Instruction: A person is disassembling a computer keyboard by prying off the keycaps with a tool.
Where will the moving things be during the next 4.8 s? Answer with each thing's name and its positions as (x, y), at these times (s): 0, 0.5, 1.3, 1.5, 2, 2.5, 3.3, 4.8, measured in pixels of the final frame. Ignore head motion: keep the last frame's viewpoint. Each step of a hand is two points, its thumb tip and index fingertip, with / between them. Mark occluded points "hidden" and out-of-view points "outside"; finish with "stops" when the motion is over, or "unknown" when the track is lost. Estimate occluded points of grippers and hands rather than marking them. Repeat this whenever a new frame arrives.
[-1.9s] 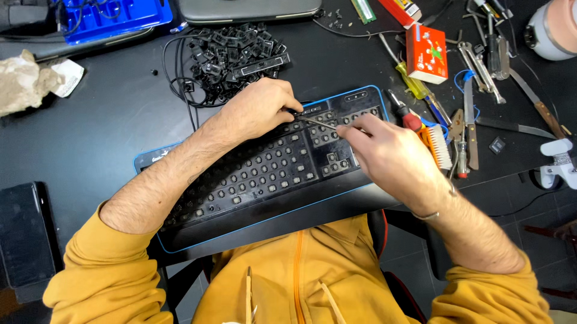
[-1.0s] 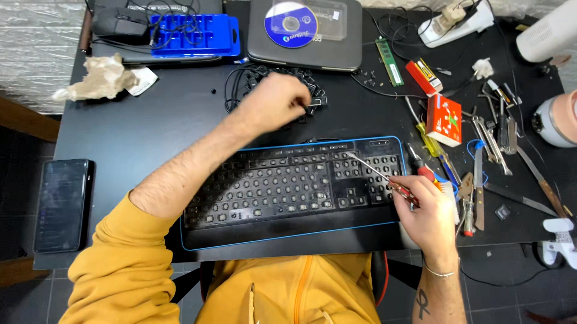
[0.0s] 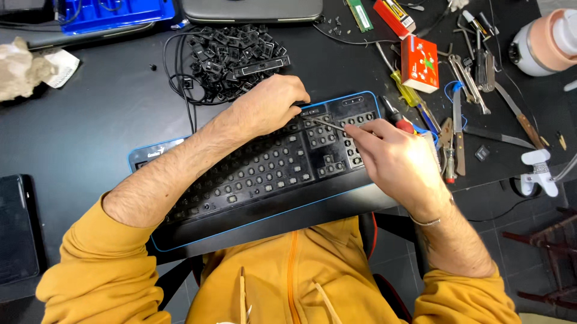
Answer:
red-handled flat screwdriver: (344, 130) (338, 121) (345, 131) (347, 136) (357, 142) (363, 135) (362, 131) (351, 119)
small black keycap: hidden (304, 113) (303, 112) (304, 112) (301, 108) (219, 49) hidden hidden
left hand: (300, 109)/(308, 103) (299, 116)/(310, 111) (299, 116)/(310, 111) (298, 116)/(309, 110) (300, 114)/(302, 106) (226, 59)/(225, 48) (293, 98)/(300, 88) (305, 112)/(318, 110)
right hand: (361, 138)/(349, 131) (351, 128)/(341, 124) (362, 148)/(352, 135) (357, 148)/(351, 136) (362, 152)/(358, 139) (375, 146)/(370, 133) (376, 140)/(367, 131) (363, 127)/(354, 123)

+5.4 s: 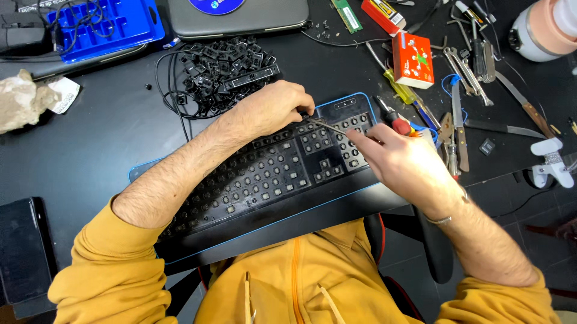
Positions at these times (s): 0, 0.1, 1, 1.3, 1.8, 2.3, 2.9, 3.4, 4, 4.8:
red-handled flat screwdriver: (347, 134) (350, 137) (376, 125) (381, 117) (370, 98) (381, 89) (386, 118) (378, 123) (378, 97) (374, 92)
left hand: (300, 118)/(308, 114) (300, 119)/(307, 114) (205, 65)/(214, 59) (208, 75)/(196, 71) (173, 114)/(194, 105) (208, 233)/(188, 159) (202, 258)/(139, 207) (180, 248)/(125, 207) (182, 243)/(132, 206) (190, 243)/(137, 204)
right hand: (362, 148)/(350, 134) (363, 150)/(353, 136) (386, 139)/(384, 120) (391, 136)/(389, 115) (373, 129)/(367, 115) (373, 121)/(376, 101) (371, 153)/(378, 129) (374, 153)/(371, 133) (388, 122)/(375, 108) (388, 121)/(373, 101)

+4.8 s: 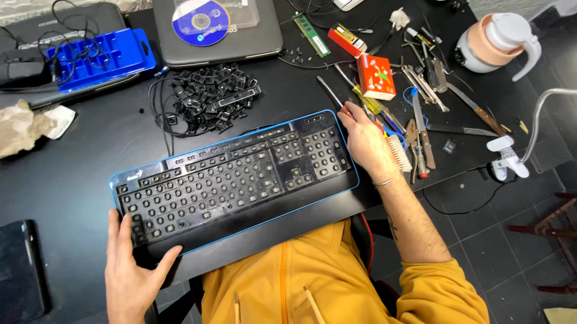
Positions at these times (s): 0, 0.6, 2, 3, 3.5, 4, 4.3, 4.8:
black keyboard with blue trim: (236, 184) (239, 189) (231, 188) (225, 187) stops
red-handled flat screwdriver: (341, 105) (340, 110) (340, 110) (340, 110) (340, 110) (342, 111) (333, 135) (313, 150)
left hand: (177, 250)/(126, 214) (167, 249)/(113, 220) (176, 262)/(157, 245) (180, 260)/(158, 239) (180, 262)/(158, 234) (179, 262)/(157, 233) (177, 260)/(155, 233) (163, 246)/(139, 229)
right hand: (354, 129)/(340, 113) (327, 185)/(340, 150) (319, 206)/(324, 181) (321, 206)/(327, 180) (337, 181)/(342, 163) (354, 122)/(356, 121) (342, 145)/(340, 138) (327, 156)/(312, 148)

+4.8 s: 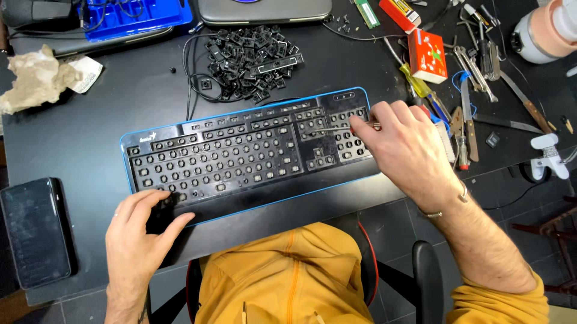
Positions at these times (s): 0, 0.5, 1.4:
left hand: (190, 214)/(166, 194) (202, 214)/(162, 170) (125, 194)/(97, 167)
right hand: (375, 134)/(360, 124) (347, 124)/(357, 118) (349, 130)/(353, 121)

